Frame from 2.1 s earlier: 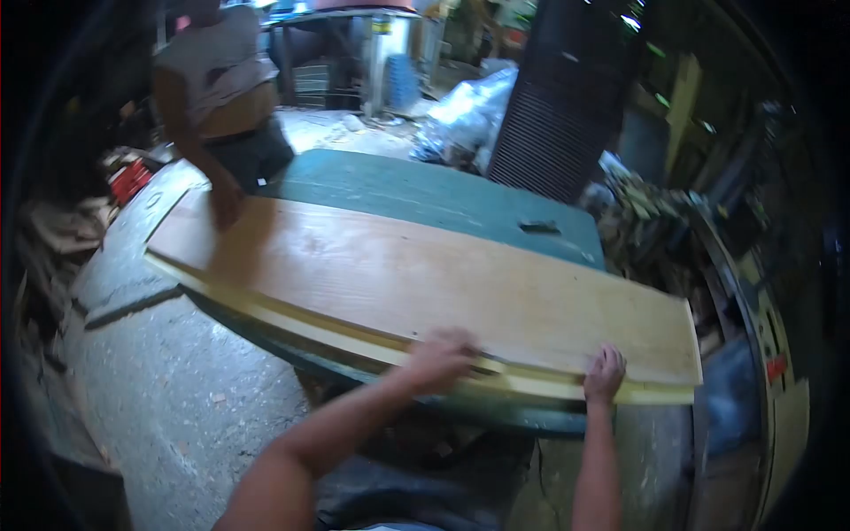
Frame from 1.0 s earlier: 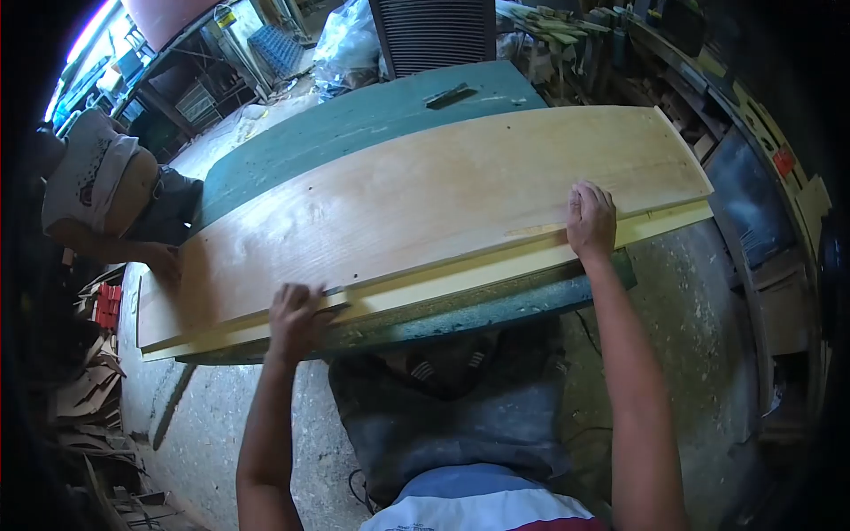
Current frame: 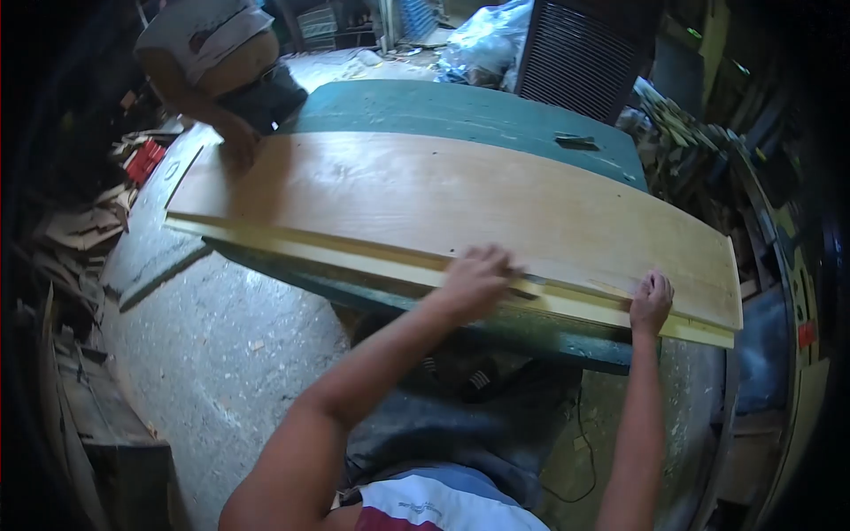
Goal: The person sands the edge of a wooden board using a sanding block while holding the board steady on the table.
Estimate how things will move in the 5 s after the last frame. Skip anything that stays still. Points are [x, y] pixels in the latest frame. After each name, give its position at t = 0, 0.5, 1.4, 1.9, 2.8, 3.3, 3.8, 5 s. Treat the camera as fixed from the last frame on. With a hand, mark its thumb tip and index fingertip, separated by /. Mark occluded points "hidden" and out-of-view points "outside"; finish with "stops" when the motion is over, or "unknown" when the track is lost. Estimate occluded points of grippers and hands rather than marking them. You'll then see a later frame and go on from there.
small wooden sanding block with gray sandpaper: [506, 280] [313, 240] [353, 270] [520, 311] [559, 313] [427, 261] [355, 242] [360, 248]
left hand: [501, 286]/[521, 267] [322, 247]/[324, 223] [362, 268]/[367, 251] [516, 317]/[534, 302] [556, 324]/[569, 303] [430, 280]/[438, 250] [354, 256]/[352, 235] [409, 252]/[404, 195]
right hand: [646, 275]/[650, 273] [648, 276]/[652, 272] [647, 276]/[652, 271] [648, 277]/[652, 271] [653, 275]/[652, 274] [647, 278]/[650, 279] [644, 279]/[648, 279] [627, 252]/[634, 252]

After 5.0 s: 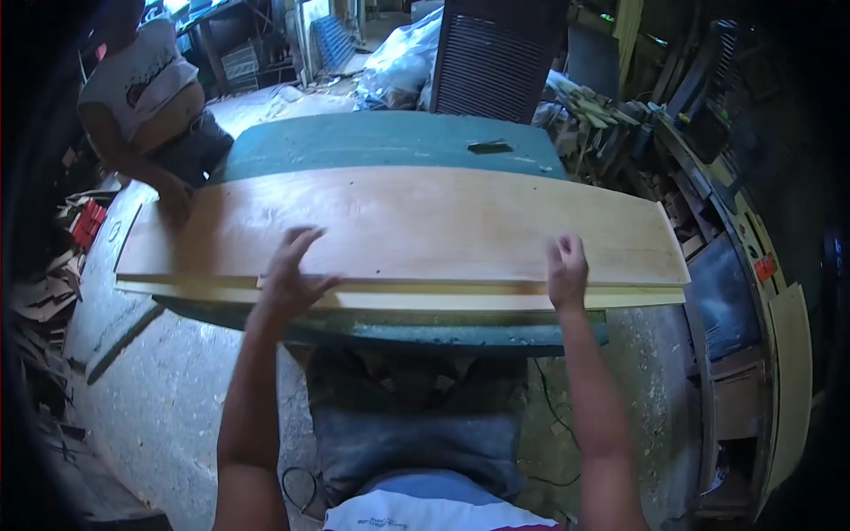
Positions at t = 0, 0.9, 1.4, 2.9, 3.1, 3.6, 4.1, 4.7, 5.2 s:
small wooden sanding block with gray sandpaper: [292, 284] [291, 286] [316, 286] [241, 286] [302, 293] [257, 286] [458, 290] [395, 286] [341, 285]
left hand: [338, 280]/[324, 228] [293, 302]/[292, 268] [316, 293]/[318, 275] [245, 286]/[239, 274] [306, 295]/[307, 282] [267, 292]/[270, 270] [456, 299]/[477, 279] [396, 296]/[409, 276] [342, 297]/[354, 273]
right hand: [547, 239]/[555, 238] [543, 260]/[556, 246] [546, 262]/[556, 250] [555, 262]/[565, 250] stops

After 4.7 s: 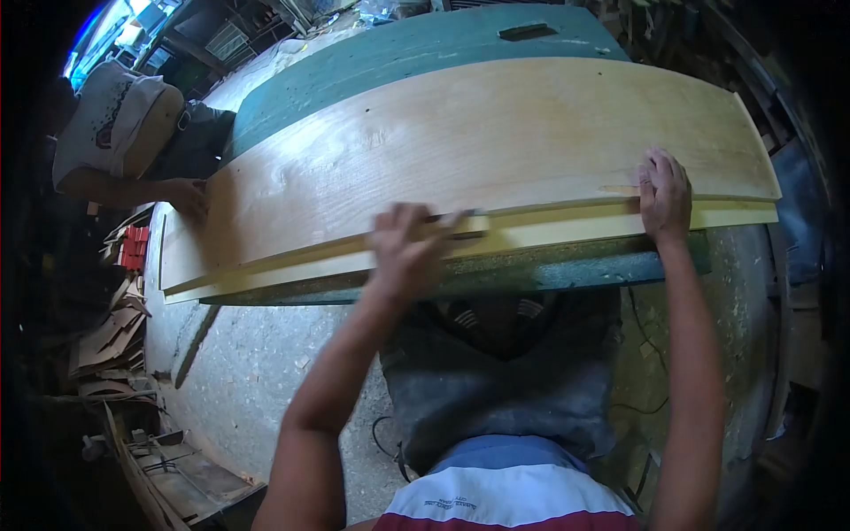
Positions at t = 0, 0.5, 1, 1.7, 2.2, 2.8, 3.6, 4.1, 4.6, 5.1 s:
small wooden sanding block with gray sandpaper: [444, 231] [379, 242] [471, 225] [227, 254] [225, 271] [300, 254] [309, 260] [241, 274] [278, 273] [289, 273]
left hand: [451, 239]/[461, 212] [385, 252]/[390, 223] [464, 235]/[479, 207] [237, 262]/[223, 244] [228, 275]/[221, 262] [284, 255]/[288, 242] [300, 258]/[305, 242] [237, 271]/[239, 259] [273, 275]/[279, 261] [287, 273]/[289, 256]

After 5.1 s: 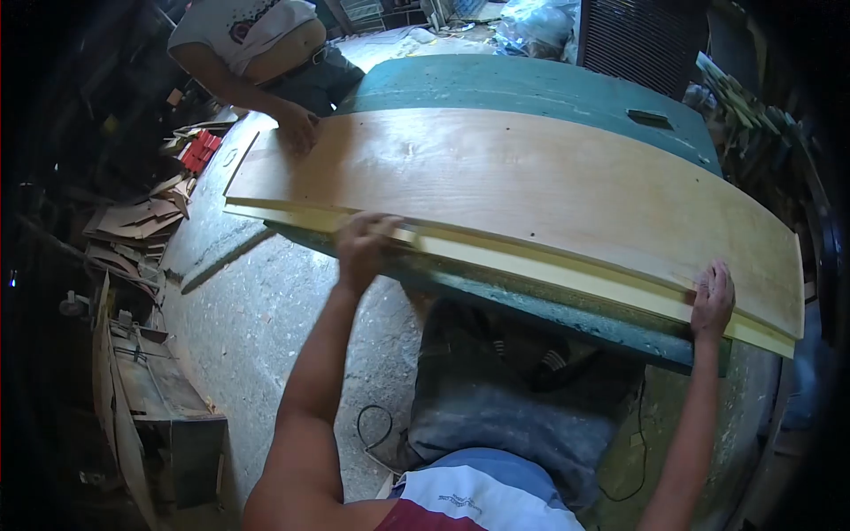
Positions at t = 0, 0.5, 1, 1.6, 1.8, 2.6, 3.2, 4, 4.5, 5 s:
small wooden sanding block with gray sandpaper: [389, 234] [438, 239] [529, 253] [503, 250] [610, 273] [665, 290] [630, 280] [437, 231] [437, 232] [501, 252]
left hand: [387, 232]/[397, 219] [435, 243]/[446, 227] [522, 263]/[543, 248] [502, 263]/[521, 242] [603, 283]/[623, 269] [658, 301]/[676, 284] [630, 286]/[636, 282] [441, 239]/[444, 223] [435, 238]/[442, 220] [495, 258]/[515, 244]
right hand: [706, 274]/[716, 263] [705, 273]/[716, 263] [704, 274]/[714, 265] [702, 271]/[714, 262] [706, 274]/[715, 265] [714, 273]/[715, 265] [736, 279]/[737, 270] [733, 287]/[732, 283] [672, 335]/[684, 304] [736, 348]/[750, 348]

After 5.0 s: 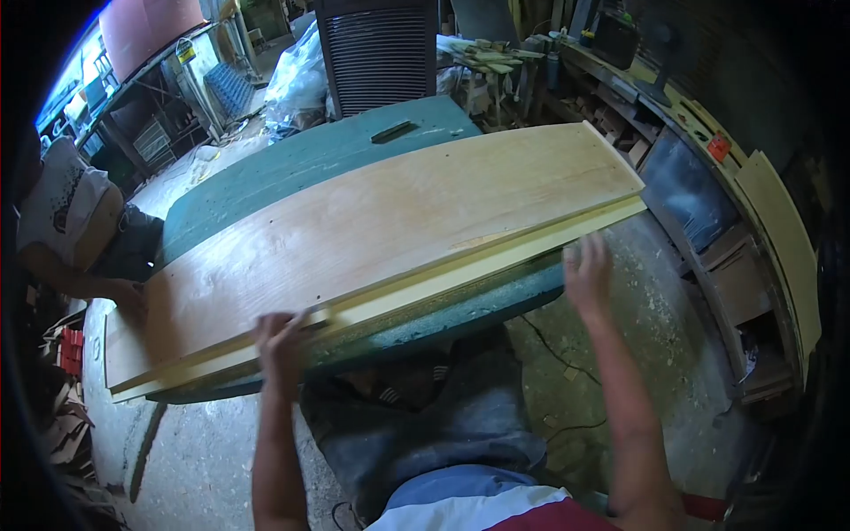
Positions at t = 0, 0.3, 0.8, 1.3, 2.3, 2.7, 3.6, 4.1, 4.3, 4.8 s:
small wooden sanding block with gray sandpaper: [301, 325] [392, 282] [383, 290] [435, 272] [577, 223] [583, 219] [588, 219] [627, 206] [645, 198] [604, 214]
left hand: [302, 332]/[306, 313] [391, 296]/[390, 266] [278, 282]/[272, 270] [272, 284]/[271, 277] stops
right hand: [567, 251]/[583, 239] [395, 301]/[395, 266] [381, 300]/[373, 279] [435, 278]/[426, 258] [587, 226]/[580, 212] [585, 225]/[583, 205] [570, 210]/[584, 230] [617, 195]/[627, 211] [636, 192]/[646, 204] [595, 203]/[620, 206]

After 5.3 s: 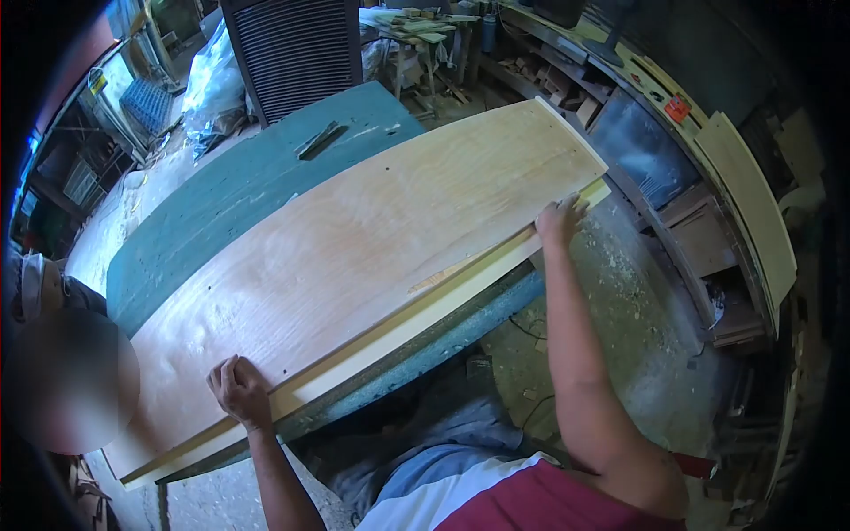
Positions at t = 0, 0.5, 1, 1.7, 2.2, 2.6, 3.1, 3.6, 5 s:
small wooden sanding block with gray sandpaper: [562, 210] [504, 246] [519, 266] [392, 413] [317, 385] [278, 394] [421, 306] [233, 425] [337, 351]
left hand: [236, 365]/[235, 359] [235, 367]/[236, 360] [234, 367]/[235, 361] [380, 434]/[374, 395] [316, 405]/[312, 385] [291, 404]/[276, 380] [426, 313]/[421, 287] [247, 429]/[231, 412] [350, 360]/[339, 339]
right hand: [550, 201]/[576, 193] [490, 238]/[534, 230] [515, 261]/[542, 240] [382, 411]/[367, 381] [344, 395]/[331, 373] [453, 237]/[458, 216] [473, 225]/[469, 212] [462, 231]/[468, 212] [466, 235]/[474, 210]

